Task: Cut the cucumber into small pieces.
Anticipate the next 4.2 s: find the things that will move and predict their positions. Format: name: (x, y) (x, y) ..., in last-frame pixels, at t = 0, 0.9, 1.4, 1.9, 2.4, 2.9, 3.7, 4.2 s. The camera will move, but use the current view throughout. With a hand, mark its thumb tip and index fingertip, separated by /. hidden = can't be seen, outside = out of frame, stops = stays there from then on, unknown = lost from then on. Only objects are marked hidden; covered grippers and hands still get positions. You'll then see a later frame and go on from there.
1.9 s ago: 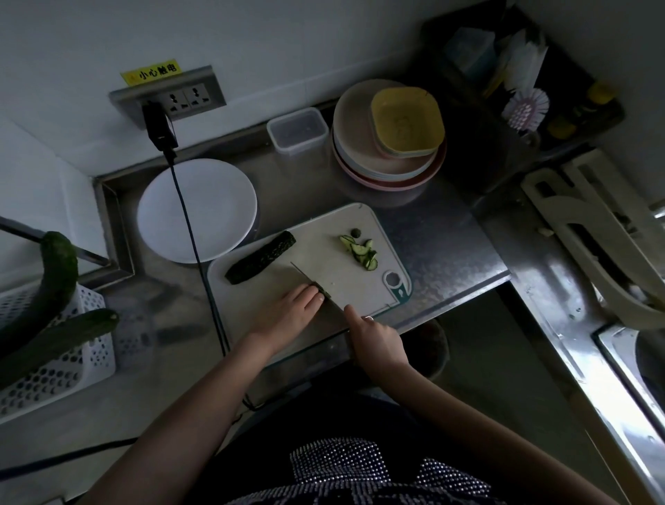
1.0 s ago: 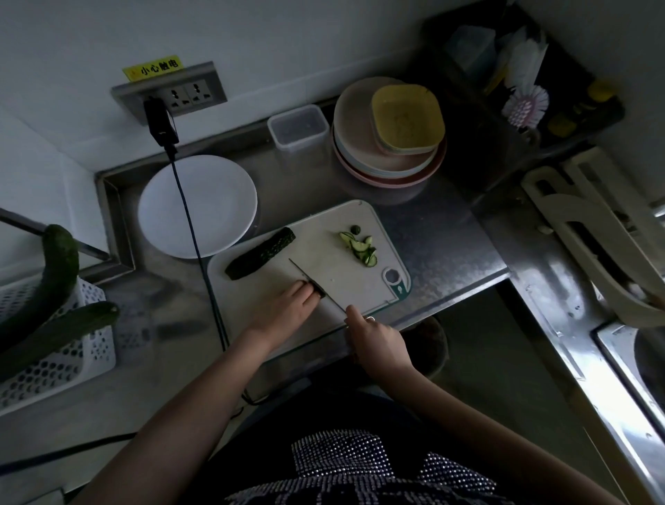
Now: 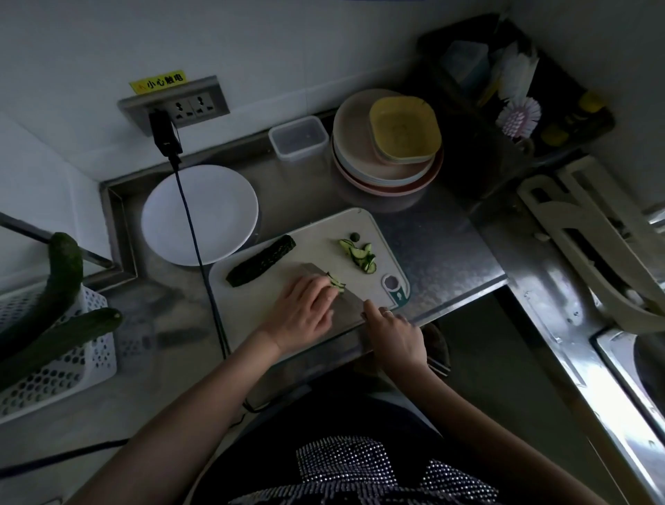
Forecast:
kitchen knife: (341, 288) (350, 273) (314, 291) (313, 291) (313, 292) (312, 293) (316, 287) (315, 295)
left hand: (331, 307)/(332, 288) (303, 282)/(294, 279) (295, 326)/(306, 299) (298, 318)/(309, 296) (300, 315)/(309, 295) (294, 328)/(307, 299) (296, 322)/(309, 297) (293, 319)/(306, 302)
right hand: (371, 321)/(367, 303) (371, 309)/(374, 304) (345, 328)/(344, 312) (349, 332)/(344, 314) (350, 331)/(344, 310) (343, 328)/(341, 314) stops

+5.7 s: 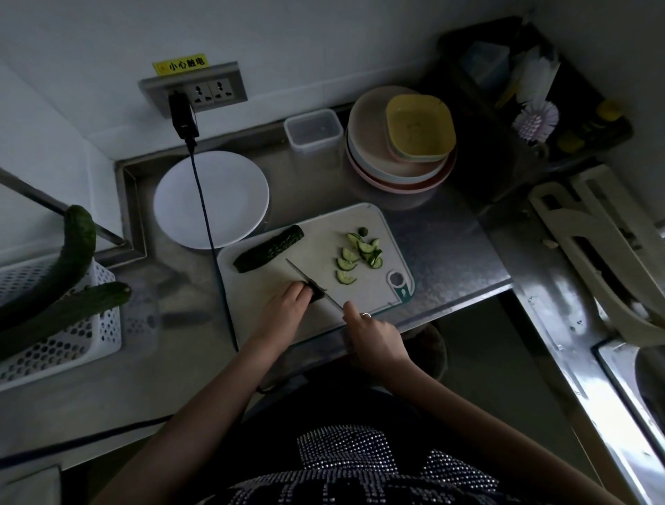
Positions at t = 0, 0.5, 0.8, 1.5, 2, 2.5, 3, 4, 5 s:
kitchen knife: (317, 286) (318, 288) (333, 278) (312, 286) (331, 278) (312, 288) (329, 277) (309, 289) (305, 288)
right hand: (348, 322)/(348, 312) (357, 330)/(349, 307) (360, 318)/(357, 301) (347, 324)/(341, 308) (358, 310)/(357, 297) (339, 319)/(343, 311) (362, 314)/(355, 293) (351, 325)/(340, 302) (338, 321)/(336, 309)

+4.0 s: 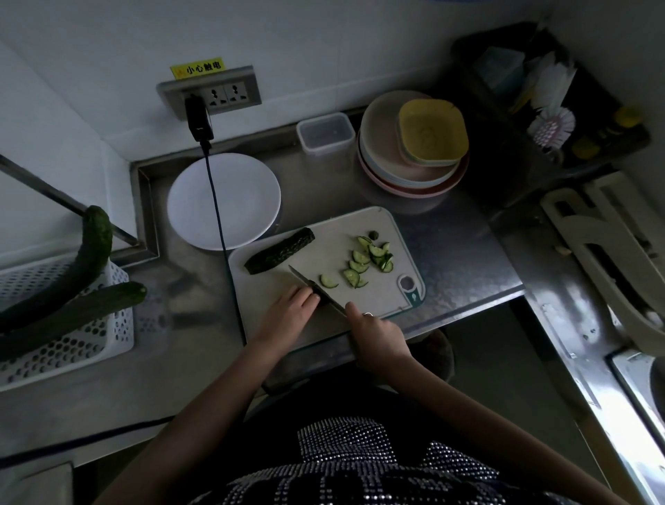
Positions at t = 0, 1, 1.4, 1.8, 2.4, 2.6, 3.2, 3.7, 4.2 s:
kitchen knife: (320, 292) (316, 291) (338, 278) (345, 284) (366, 294) (373, 281) (362, 273) (321, 291) (318, 294)
left hand: (302, 313)/(312, 301) (298, 323)/(312, 304) (300, 322)/(310, 307) (342, 308)/(344, 275) (384, 276)/(378, 258) (336, 237)/(334, 235) (301, 322)/(303, 304) stops
right hand: (361, 329)/(351, 306) (349, 325)/(347, 313) (371, 318)/(363, 296) (371, 314)/(367, 295) (387, 310)/(376, 286) (387, 300)/(391, 299) (382, 300)/(388, 305) (347, 315)/(354, 314) (343, 321)/(349, 318)

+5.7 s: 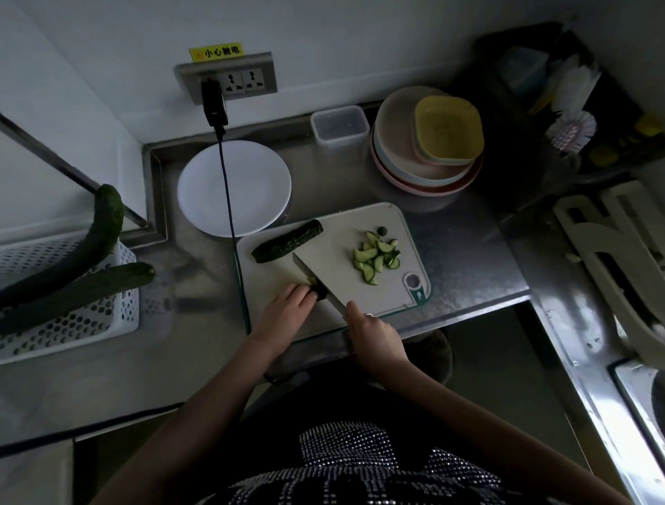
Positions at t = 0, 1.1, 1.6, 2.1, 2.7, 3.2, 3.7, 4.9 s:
kitchen knife: (322, 287) (322, 288) (345, 278) (321, 285) (321, 288) (322, 285) (319, 288) (376, 283)
left hand: (297, 313)/(310, 294) (299, 307)/(308, 297) (295, 317)/(306, 300) (296, 320)/(307, 301) (293, 321)/(306, 303) (292, 322)/(305, 302) (292, 323)/(305, 304) (378, 282)/(366, 263)
right hand: (344, 318)/(350, 315) (343, 318)/(349, 316) (369, 314)/(366, 307) (346, 316)/(348, 314) (356, 321)/(352, 315) (347, 317)/(351, 316) (342, 320)/(348, 318) (396, 309)/(385, 288)

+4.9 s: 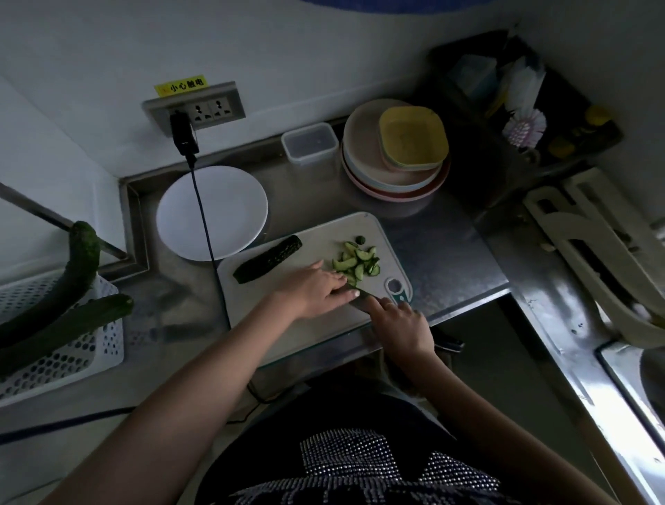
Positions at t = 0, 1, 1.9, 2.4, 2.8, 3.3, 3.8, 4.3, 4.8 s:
kitchen knife: (356, 292) (326, 285) (309, 294) (308, 297) (309, 289) (306, 298) stops
dark green cucumber half: hidden (296, 310) (308, 302) (305, 300) (304, 304) stops
left hand: (357, 289)/(346, 272) (288, 330)/(290, 309) (294, 321)/(305, 307) (295, 320)/(302, 309) (292, 326)/(299, 315) (297, 327)/(301, 312) (295, 328)/(302, 311) (296, 328)/(300, 315) (294, 330)/(298, 319)
right hand: (378, 315)/(367, 295) (349, 309)/(356, 313) (335, 319)/(342, 317) (350, 328)/(341, 317) (334, 317)/(341, 317) (347, 330)/(337, 315) (329, 323)/(336, 318) (346, 331)/(337, 319) (329, 325)/(334, 318)

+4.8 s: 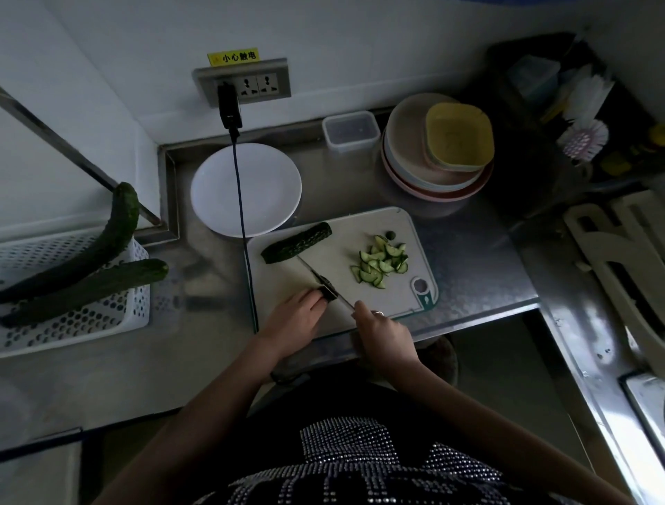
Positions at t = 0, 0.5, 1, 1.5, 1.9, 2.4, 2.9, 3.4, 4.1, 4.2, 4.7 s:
left hand: (317, 316)/(321, 306) (319, 313)/(321, 303) (318, 318)/(321, 304) (318, 316)/(319, 305) (313, 335)/(322, 307) (317, 319)/(319, 308) stops
right hand: (353, 316)/(357, 311) (368, 325)/(361, 312) (353, 316)/(360, 314) (365, 325)/(358, 313) (352, 318)/(359, 316) (365, 326)/(359, 314) (357, 314)/(364, 314) (353, 316)/(359, 314) (352, 316)/(359, 316) (352, 317)/(359, 315) (363, 322)/(360, 313)

